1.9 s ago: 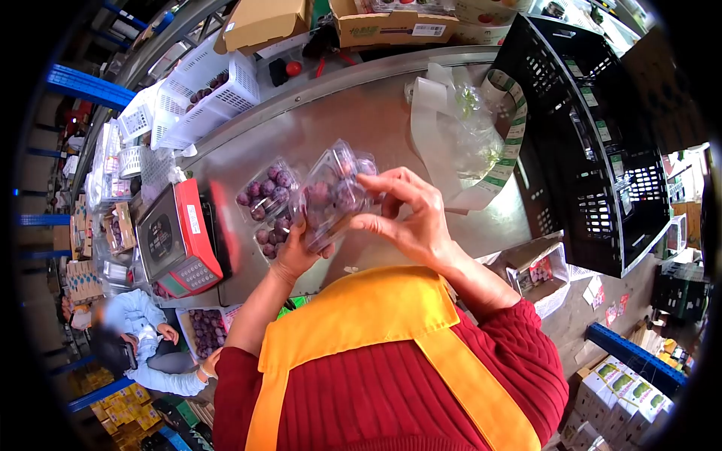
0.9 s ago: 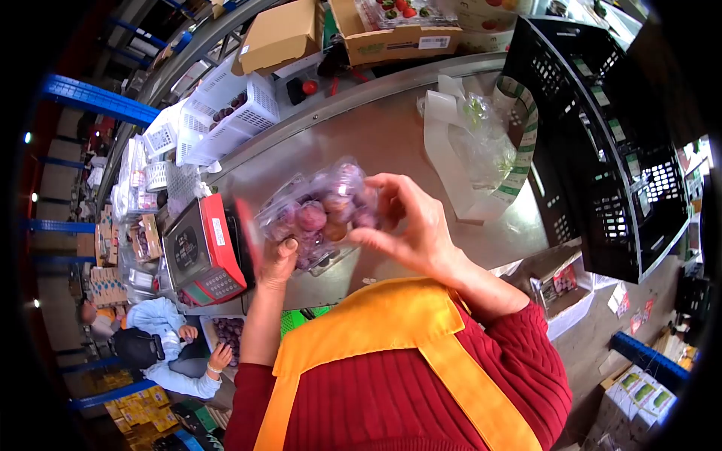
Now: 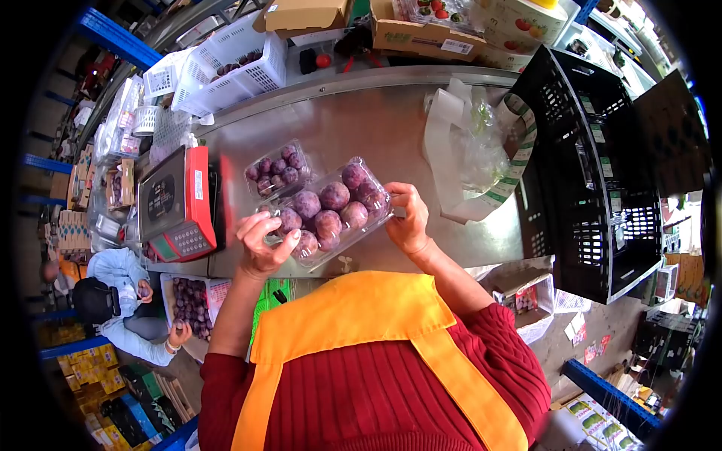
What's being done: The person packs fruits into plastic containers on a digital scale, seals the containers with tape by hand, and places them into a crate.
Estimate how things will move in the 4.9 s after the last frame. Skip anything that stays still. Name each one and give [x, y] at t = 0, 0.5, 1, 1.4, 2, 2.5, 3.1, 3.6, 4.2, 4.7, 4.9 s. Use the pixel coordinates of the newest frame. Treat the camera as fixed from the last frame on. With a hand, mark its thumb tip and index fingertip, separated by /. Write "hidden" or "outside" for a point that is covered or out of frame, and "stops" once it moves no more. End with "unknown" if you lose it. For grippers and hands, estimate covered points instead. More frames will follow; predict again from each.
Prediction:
clear clamshell of plums: [329, 212] [331, 251] [351, 220] [351, 220] [351, 220] [351, 220] [351, 220] [351, 220] [376, 213] [361, 222] [355, 234]
small roll of clear tape: [430, 103] [430, 103] [430, 103] [430, 103] [442, 93] [373, 210] [422, 246] hidden hidden [415, 231] [413, 239]
left hand: [297, 232]/[295, 236] [318, 261]/[322, 254] [319, 233]/[305, 199] [324, 191]/[314, 158] [342, 225]/[322, 202] [339, 217]/[344, 210] [354, 208]/[353, 211] [363, 192]/[356, 192] [352, 221]/[362, 202] [334, 252]/[375, 222] [332, 263]/[392, 250]
right hand: [383, 206]/[392, 201] [350, 208]/[357, 199] [375, 266]/[396, 251] [478, 221]/[480, 214] [431, 96]/[434, 95] [386, 228]/[389, 200] [418, 250]/[421, 240] [401, 225]/[405, 227] [398, 222]/[400, 221] [412, 226]/[412, 198] [406, 236]/[378, 209]

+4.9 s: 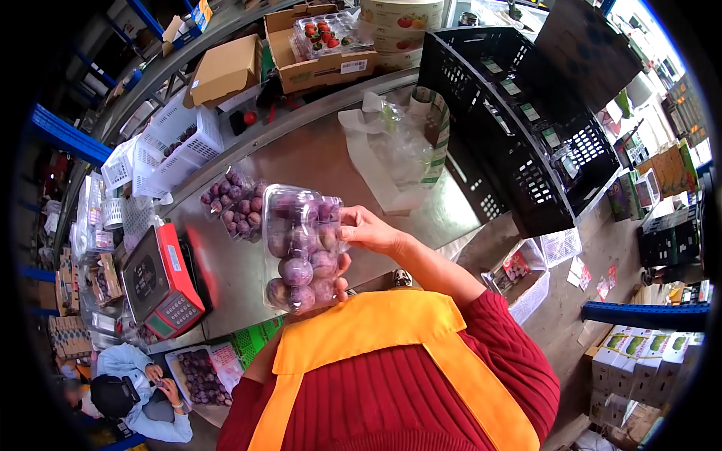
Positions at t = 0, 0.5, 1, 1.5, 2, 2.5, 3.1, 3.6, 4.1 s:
clear clamshell of plums: [302, 248] [315, 265] [335, 265] [341, 255] [407, 201] [518, 51] [496, 56] stops
small roll of clear tape: [353, 237] [359, 256] [396, 243] [428, 232] [456, 221] [474, 232] [489, 242] [433, 216] [339, 246]
left hand: [287, 273]/[334, 248] [298, 254]/[306, 231] [327, 246]/[339, 229] [336, 278]/[330, 223] [410, 186]/[414, 161] [536, 64]/[526, 38] [528, 83]/[538, 73] [336, 227]/[338, 215] [258, 234]/[229, 200]
right hand: [337, 231]/[315, 221] [338, 244]/[337, 230] [378, 243]/[375, 244] [376, 233]/[380, 235] [456, 206]/[445, 210] [471, 227]/[469, 227] [478, 245]/[480, 238] [429, 216]/[425, 209] [341, 245]/[336, 239]

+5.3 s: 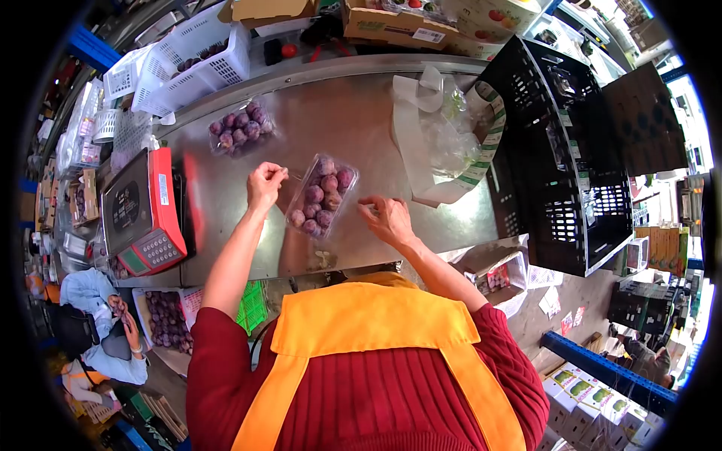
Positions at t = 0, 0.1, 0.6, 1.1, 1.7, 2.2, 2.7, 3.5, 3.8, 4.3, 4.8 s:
clear clamshell of plums: [322, 196] [322, 196] [331, 201] [339, 224] [371, 254] [398, 244] [403, 242] [415, 242] [466, 233] [613, 152] [582, 112]
small roll of clear tape: hidden hidden hidden hidden hidden hidden [465, 243] [443, 224] [480, 226] [485, 253] [487, 272]
left hand: [284, 169]/[282, 170] [303, 180]/[301, 180] [320, 212]/[315, 189] [308, 234]/[360, 225] [376, 257]/[350, 202] [396, 237]/[396, 217] [419, 246]/[413, 209] [428, 248]/[422, 211] [493, 244]/[483, 196] [602, 162]/[617, 144] [584, 140]/[599, 128]
right hand: [360, 209]/[364, 202] [353, 206]/[358, 202] [352, 205]/[356, 201] [382, 223]/[381, 184] [384, 241]/[385, 220] [442, 242]/[437, 242] [456, 244]/[445, 244] [455, 205]/[442, 210] [482, 213]/[471, 211] [498, 254]/[493, 250] [486, 268]/[484, 263]

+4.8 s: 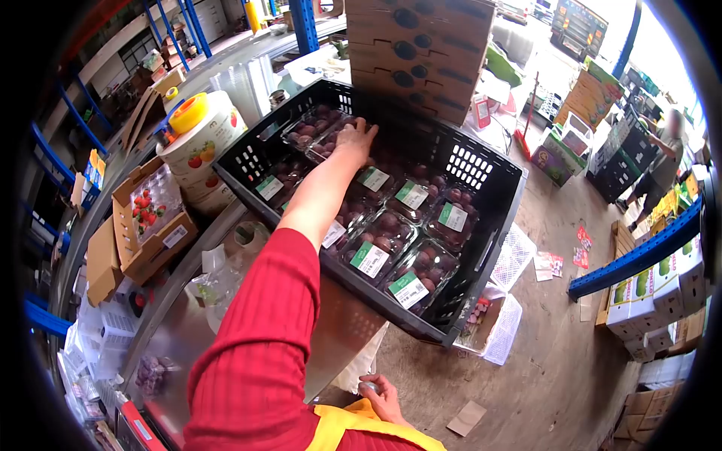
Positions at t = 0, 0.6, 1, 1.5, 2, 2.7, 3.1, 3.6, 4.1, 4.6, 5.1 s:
clear clamshell of plums: [155, 373] [149, 371] [174, 385] [192, 418] [192, 418] [198, 420] [170, 436] [193, 449] [195, 444] [191, 443] [198, 431]
small roll of clear tape: [368, 388] [272, 410] [210, 421] hidden hidden hidden [219, 426] [229, 436] [232, 427] [235, 418] hidden
left hand: [371, 158]/[375, 125] [159, 385]/[129, 356] [188, 406]/[155, 390] [218, 433]/[221, 431] [190, 399]/[191, 399] [195, 427]/[192, 410] [170, 445]/[185, 427] outside/[181, 424] [184, 440]/[199, 416] [193, 449]/[182, 416] [200, 443]/[186, 424]
right hand: [360, 387]/[361, 381] [264, 407]/[265, 402] [205, 415]/[204, 411] [215, 440]/[208, 431] [230, 412]/[236, 408] [223, 414]/[229, 414] [208, 426]/[210, 406] [206, 430]/[218, 425] [222, 430]/[229, 422] [223, 420]/[228, 422] [224, 408]/[226, 410]

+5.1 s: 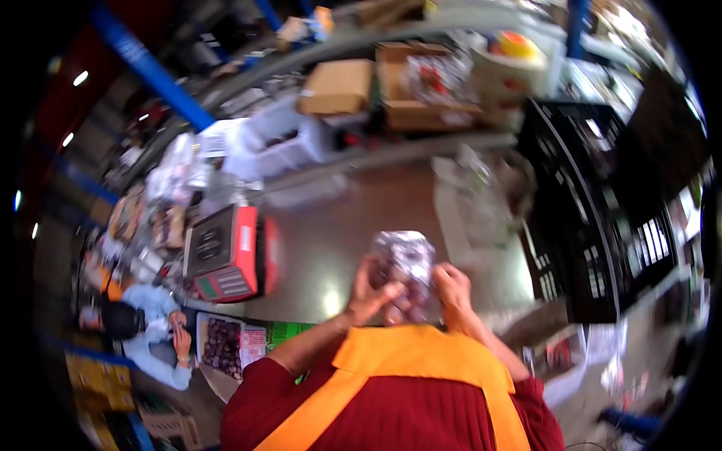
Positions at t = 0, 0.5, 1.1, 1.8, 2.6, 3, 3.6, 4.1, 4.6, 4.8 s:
clear clamshell of plums: [404, 274] [406, 272] [419, 243] [432, 264] [632, 203] [625, 199] [619, 188] stops
small roll of clear tape: hidden hidden hidden hidden [527, 288] [525, 320] [541, 283] [413, 280] [350, 297] [352, 292]
left hand: [398, 286]/[385, 261] [392, 293]/[388, 249] [392, 246]/[395, 225] [405, 264]/[419, 256] [638, 205]/[626, 197] [628, 198]/[621, 175] [623, 210]/[629, 203] [403, 269]/[405, 263] [324, 295]/[322, 293] [328, 292]/[327, 289]
right hand: [432, 271]/[428, 274] [413, 257]/[414, 252] [447, 212]/[421, 215] [471, 230]/[437, 229] [546, 297]/[541, 283] [542, 321]/[536, 311] [566, 285]/[553, 267] [420, 268]/[400, 265] [337, 297]/[337, 291] [342, 298]/[341, 290]

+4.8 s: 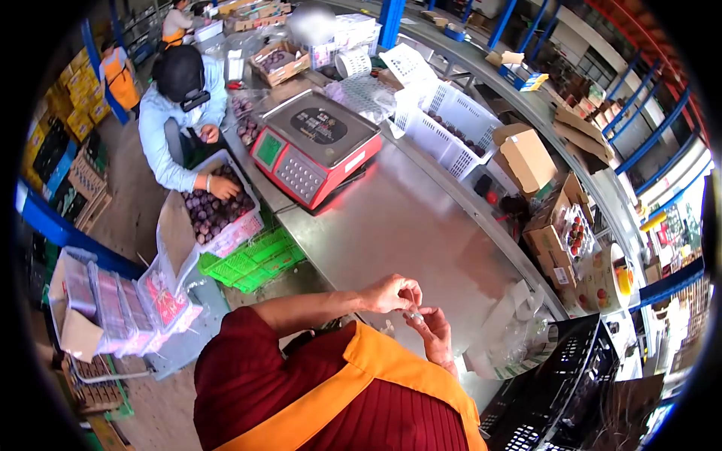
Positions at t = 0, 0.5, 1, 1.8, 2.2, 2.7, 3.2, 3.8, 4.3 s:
small roll of clear tape: [415, 316] [489, 277] [495, 274] stops
stool with white padded seat: [454, 419] [454, 419] [454, 419] [431, 405] [395, 401] [327, 403] hidden hidden hidden
left hand: [415, 308]/[415, 305] [363, 288]/[364, 280] [280, 342]/[280, 340] [231, 334]/[232, 331] [211, 293]/[213, 291] [224, 280]/[227, 279] [228, 287]/[230, 286] [233, 301]/[235, 301] [235, 299]/[237, 299]
right hand: [417, 320]/[419, 313] [489, 282]/[497, 280] [462, 377]/[469, 376] [429, 399]/[422, 391] [379, 407]/[370, 409] [308, 404]/[297, 403] [358, 379]/[359, 384] [366, 266]/[363, 261] [368, 270]/[366, 264]

